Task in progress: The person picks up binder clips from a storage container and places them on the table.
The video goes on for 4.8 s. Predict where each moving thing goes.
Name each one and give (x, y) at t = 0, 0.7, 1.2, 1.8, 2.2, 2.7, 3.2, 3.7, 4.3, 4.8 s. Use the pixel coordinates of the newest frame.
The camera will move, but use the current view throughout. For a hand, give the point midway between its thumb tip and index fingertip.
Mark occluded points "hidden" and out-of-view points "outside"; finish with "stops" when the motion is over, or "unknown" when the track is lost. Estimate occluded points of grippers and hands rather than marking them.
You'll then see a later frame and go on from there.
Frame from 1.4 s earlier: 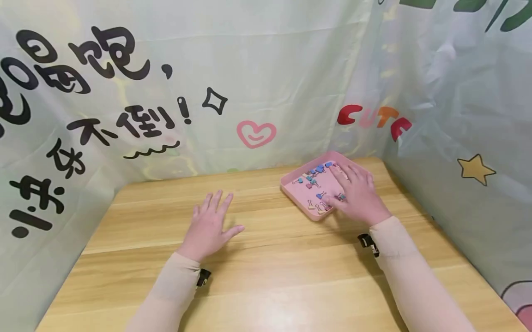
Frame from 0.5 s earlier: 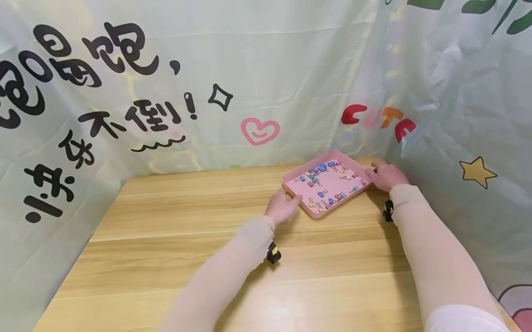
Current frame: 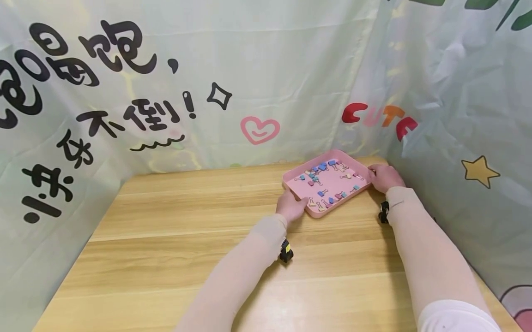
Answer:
pink plastic tray: (327, 184) (313, 185) (290, 188) (269, 195) (261, 202) (263, 207) (273, 210) stops
left hand: (306, 193) (284, 193) (256, 196) (232, 203) (222, 208) (223, 211) (231, 216) (232, 216) (233, 200) (269, 186)
right hand: (374, 170) (362, 179) (340, 189) (319, 202) (309, 210) (309, 208) (319, 208) stops

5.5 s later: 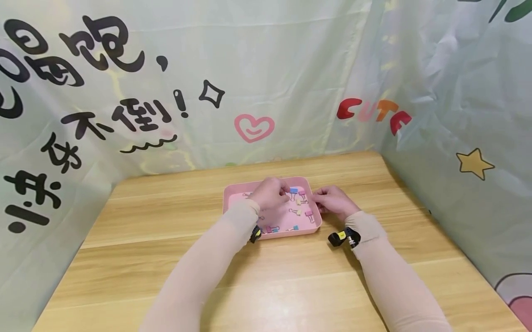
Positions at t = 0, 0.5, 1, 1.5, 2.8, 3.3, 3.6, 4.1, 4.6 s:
yellow binder clip: (297, 213) (297, 213) hidden hidden (211, 184) (159, 211) (163, 219) stops
left hand: (294, 196) (301, 201) (304, 213) (305, 216) (212, 186) (161, 213) (163, 220) (166, 215) (201, 195)

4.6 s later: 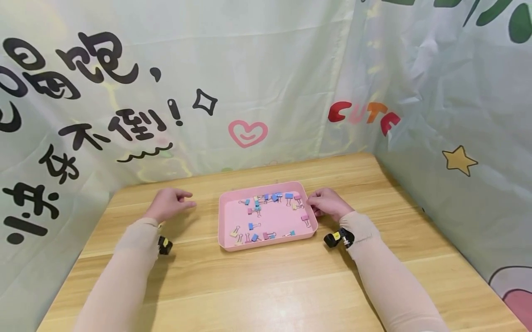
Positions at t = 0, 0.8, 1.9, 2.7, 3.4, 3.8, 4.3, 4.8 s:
blue binder clip: (275, 197) (275, 197) (275, 197) (276, 194) (227, 187) (189, 194) (149, 213) (133, 228)
left hand: (197, 200) (260, 191) (281, 204) (281, 199) (232, 191) (192, 198) (153, 217) (138, 232)

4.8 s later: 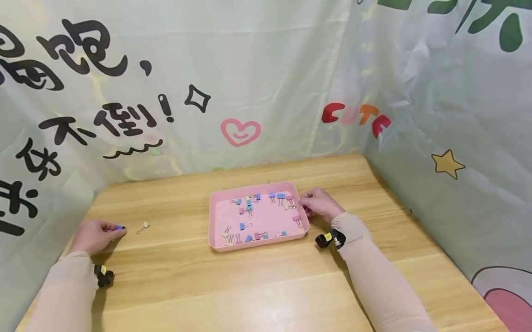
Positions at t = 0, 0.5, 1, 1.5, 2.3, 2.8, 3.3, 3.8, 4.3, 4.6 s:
small blue binder clip: (272, 196) (272, 196) (272, 196) (272, 196) (272, 196) (272, 196) (272, 196) (273, 197) (275, 198) (257, 196)
left hand: (124, 232) (124, 233) (125, 223) (179, 191) (251, 189) (270, 195) (277, 201) (278, 201) (280, 201) (275, 197)

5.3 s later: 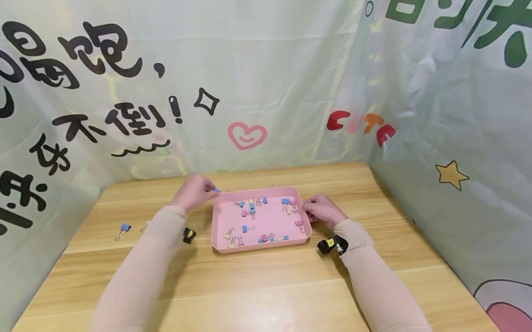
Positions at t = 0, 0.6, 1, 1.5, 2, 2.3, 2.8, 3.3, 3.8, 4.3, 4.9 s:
small blue binder clip: (216, 191) (156, 213) (143, 220) (129, 236) (126, 239) stops
left hand: (221, 194) (162, 217) (147, 225) (132, 243) (128, 244) (132, 235) (165, 210) (215, 192) (257, 191) (277, 199) (289, 205)

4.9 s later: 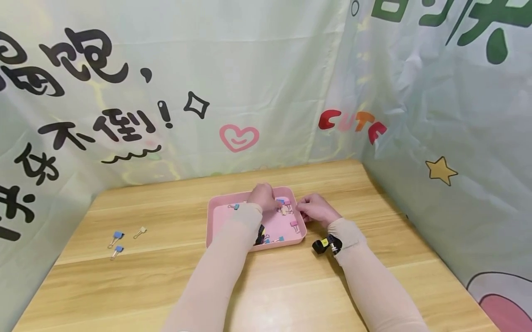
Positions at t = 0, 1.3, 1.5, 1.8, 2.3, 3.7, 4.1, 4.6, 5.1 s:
blue binder clip: (280, 202) (266, 195) (257, 192) (229, 193) (176, 210) hidden hidden hidden (146, 242)
left hand: (283, 205) (268, 201) (258, 200) (233, 198) (179, 215) (148, 241) (165, 227) (204, 205) (250, 200)

